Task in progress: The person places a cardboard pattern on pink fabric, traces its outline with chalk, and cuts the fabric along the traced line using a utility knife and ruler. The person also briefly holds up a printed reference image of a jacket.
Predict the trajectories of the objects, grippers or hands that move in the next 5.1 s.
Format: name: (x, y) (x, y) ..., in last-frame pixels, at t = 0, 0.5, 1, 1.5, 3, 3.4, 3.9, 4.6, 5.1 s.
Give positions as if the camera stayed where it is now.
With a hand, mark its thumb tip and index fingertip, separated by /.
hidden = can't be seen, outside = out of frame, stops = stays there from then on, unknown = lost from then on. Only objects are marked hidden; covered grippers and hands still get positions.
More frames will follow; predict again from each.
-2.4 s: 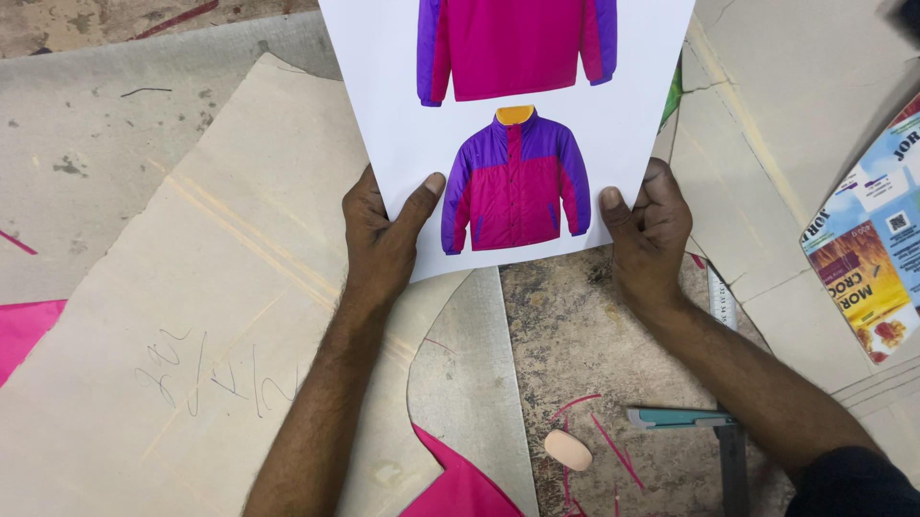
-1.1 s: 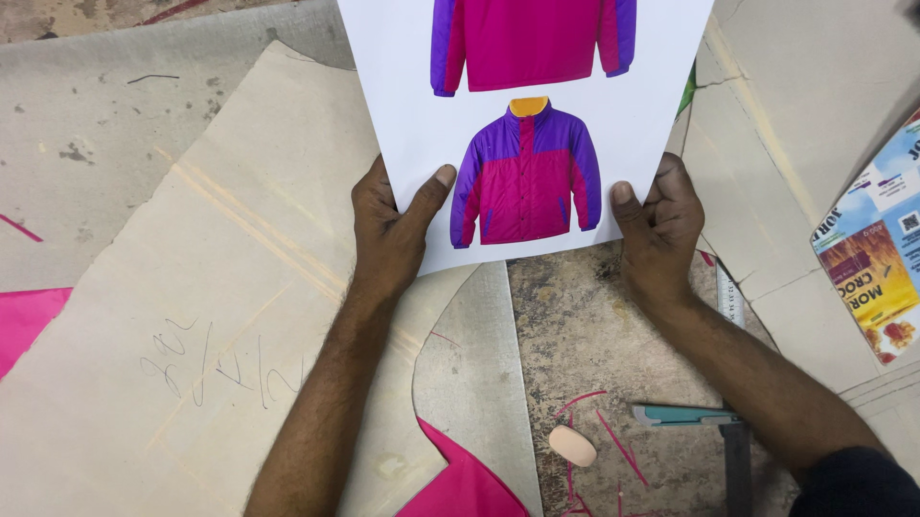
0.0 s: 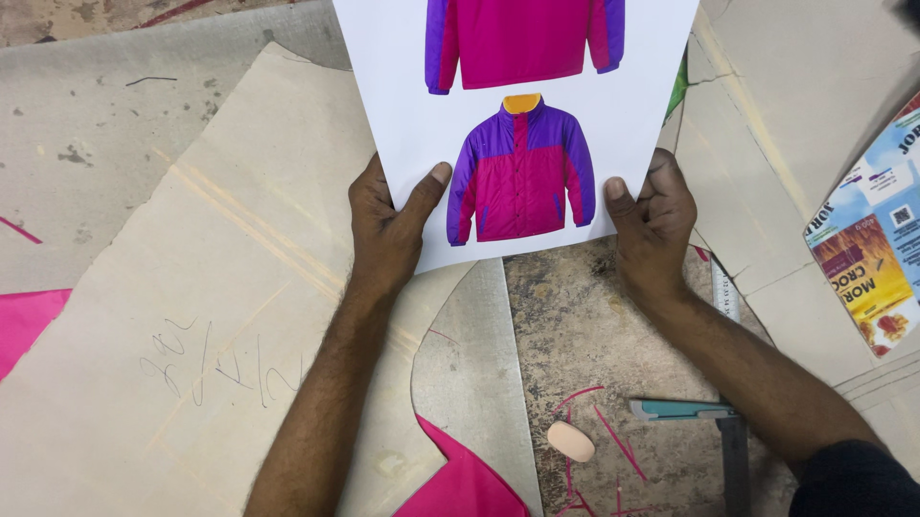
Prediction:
printed jacket reference sheet: (519, 89) (517, 90) (513, 90) (514, 91) (517, 94) (516, 92) (518, 92) (509, 95) (495, 101)
left hand: (438, 170)/(440, 154) (436, 169)/(439, 154) (435, 171)/(434, 151) (435, 172)/(435, 156) (434, 176)/(436, 164) (433, 175)/(435, 162) (435, 176)/(435, 159) (427, 180)/(428, 164) (416, 183)/(409, 162)
right hand: (613, 179)/(613, 168) (610, 179)/(612, 167) (609, 179)/(608, 167) (611, 181)/(613, 168) (612, 184)/(617, 169) (612, 181)/(617, 168) (612, 182)/(618, 169) (611, 188)/(615, 173) (611, 198)/(613, 176)

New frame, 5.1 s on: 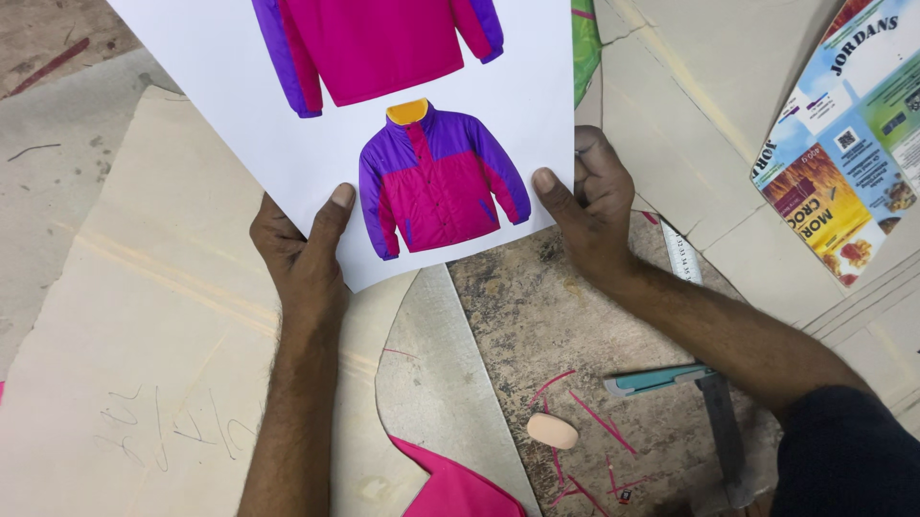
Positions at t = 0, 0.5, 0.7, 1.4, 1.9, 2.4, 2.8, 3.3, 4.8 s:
printed jacket reference sheet: (402, 95) (401, 94) (402, 94) (401, 91) (405, 89) (410, 93) (413, 98) (414, 99) (560, 18)
left hand: (342, 194)/(332, 174) (341, 194)/(331, 172) (341, 195)/(332, 173) (342, 192)/(333, 172) (346, 189)/(342, 170) (351, 185)/(350, 167) (351, 187)/(349, 166) (351, 187)/(348, 167) (400, 334)/(325, 285)
right hand: (541, 172)/(542, 147) (541, 174)/(542, 148) (541, 171)/(542, 148) (542, 170)/(544, 147) (542, 166)/(547, 143) (545, 161)/(553, 142) (545, 163)/(554, 146) (545, 163)/(554, 147) (639, 86)/(685, 33)

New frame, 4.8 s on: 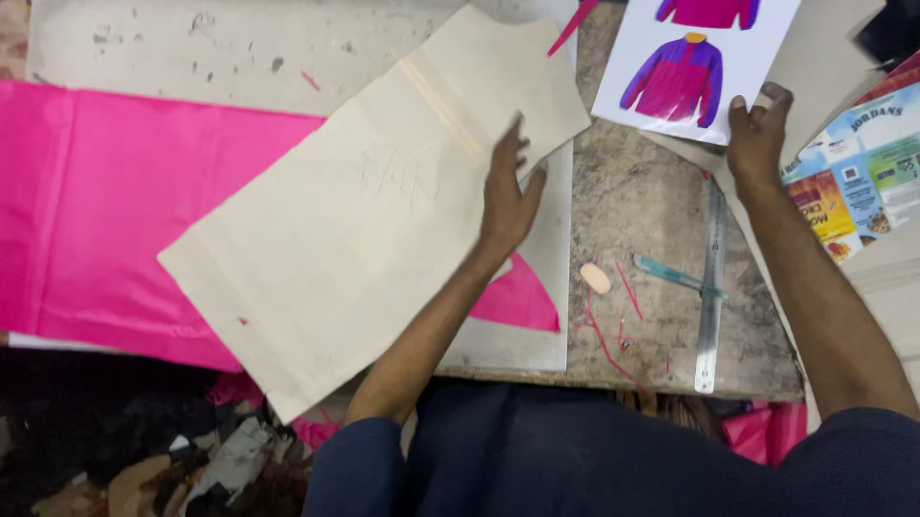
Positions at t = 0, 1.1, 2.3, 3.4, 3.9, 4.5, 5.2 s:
printed jacket reference sheet: (696, 40) (693, 61) stops
oval peach chalk: (595, 277) (595, 277) (595, 277) (380, 305) (374, 285) (333, 209) (457, 138)
left hand: (540, 171)/(517, 125) (316, 388)/(322, 381) (295, 391)/(278, 371) (416, 362)/(389, 322) (421, 358)/(396, 322) (424, 358)/(402, 321) (409, 331)/(388, 307)
right hand: (729, 104)/(768, 81) (326, 326)/(332, 234) (520, 316)/(523, 289) (391, 311)/(391, 286) (384, 294)/(384, 269) (344, 215)/(343, 193) (463, 138)/(463, 123)

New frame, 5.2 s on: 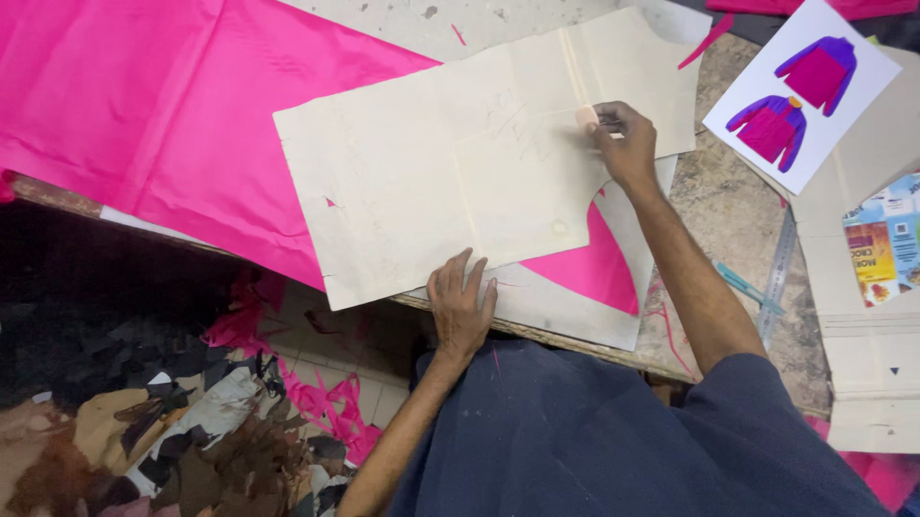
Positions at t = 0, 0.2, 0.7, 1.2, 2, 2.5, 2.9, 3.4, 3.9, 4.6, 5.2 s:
oval peach chalk: (588, 119) (616, 92) (581, 99) (576, 100) (560, 100) (497, 121) (448, 135) (448, 128) (541, 171) (681, 236) (716, 260)
left hand: (499, 285)/(486, 259) (551, 236)/(540, 204) (572, 191)/(558, 145) (572, 194)/(559, 143) (574, 194)/(559, 141) (573, 188)/(559, 151) (572, 186)/(556, 180) (575, 183)/(554, 165) (574, 193)/(552, 187) (563, 184)/(549, 138) (334, 296)/(305, 304)
right hand: (590, 122)/(592, 108) (610, 96)/(616, 86) (587, 102)/(582, 90) (587, 101)/(578, 91) (573, 102)/(562, 95) (510, 119)/(496, 111) (464, 128)/(448, 127) (462, 115)/(446, 123) (470, 166)/(458, 166) (680, 243)/(687, 229) (649, 249)/(654, 225)

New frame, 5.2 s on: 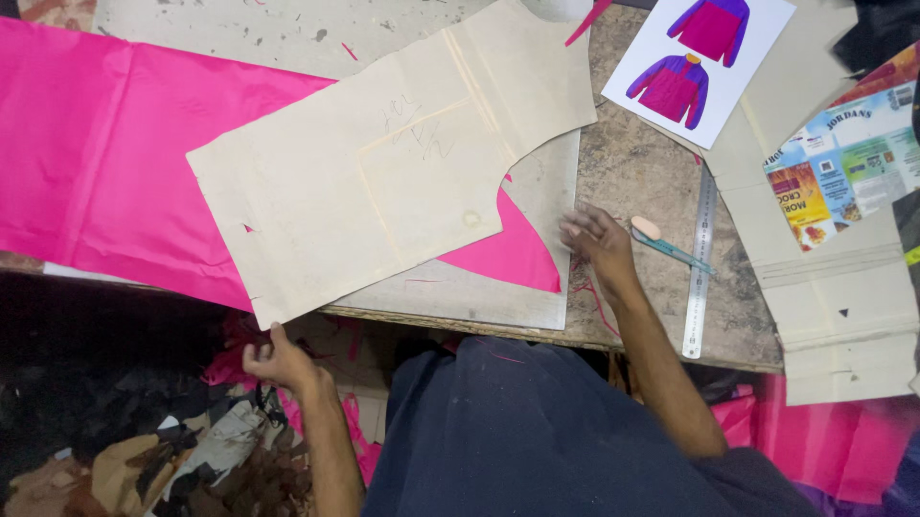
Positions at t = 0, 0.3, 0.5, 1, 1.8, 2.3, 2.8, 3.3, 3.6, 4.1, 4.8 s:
large cardboard pattern with handwriting: (398, 155) (395, 161) (381, 153) (383, 37) (407, 120) (399, 122) (404, 128) (401, 129) (392, 131) (369, 128) (363, 129)
left hand: (281, 321)/(256, 333) (314, 301)/(311, 301) (325, 258)/(304, 246) (196, 93)/(209, 87) (264, 175)/(242, 158) (260, 180)/(235, 164) (269, 191)/(221, 177) (270, 203)/(183, 200) (269, 204)/(181, 194) (266, 202)/(212, 173) (336, 199)/(291, 165)
right hand: (574, 229)/(580, 205) (553, 172)/(554, 160) (545, 152)/(540, 149) (551, 74)/(550, 85) (555, 172)/(568, 160) (550, 173)/(562, 161) (548, 179)/(564, 169) (546, 186)/(564, 176) (546, 186)/(562, 178) (488, 178)/(501, 156) (463, 192)/(469, 164)

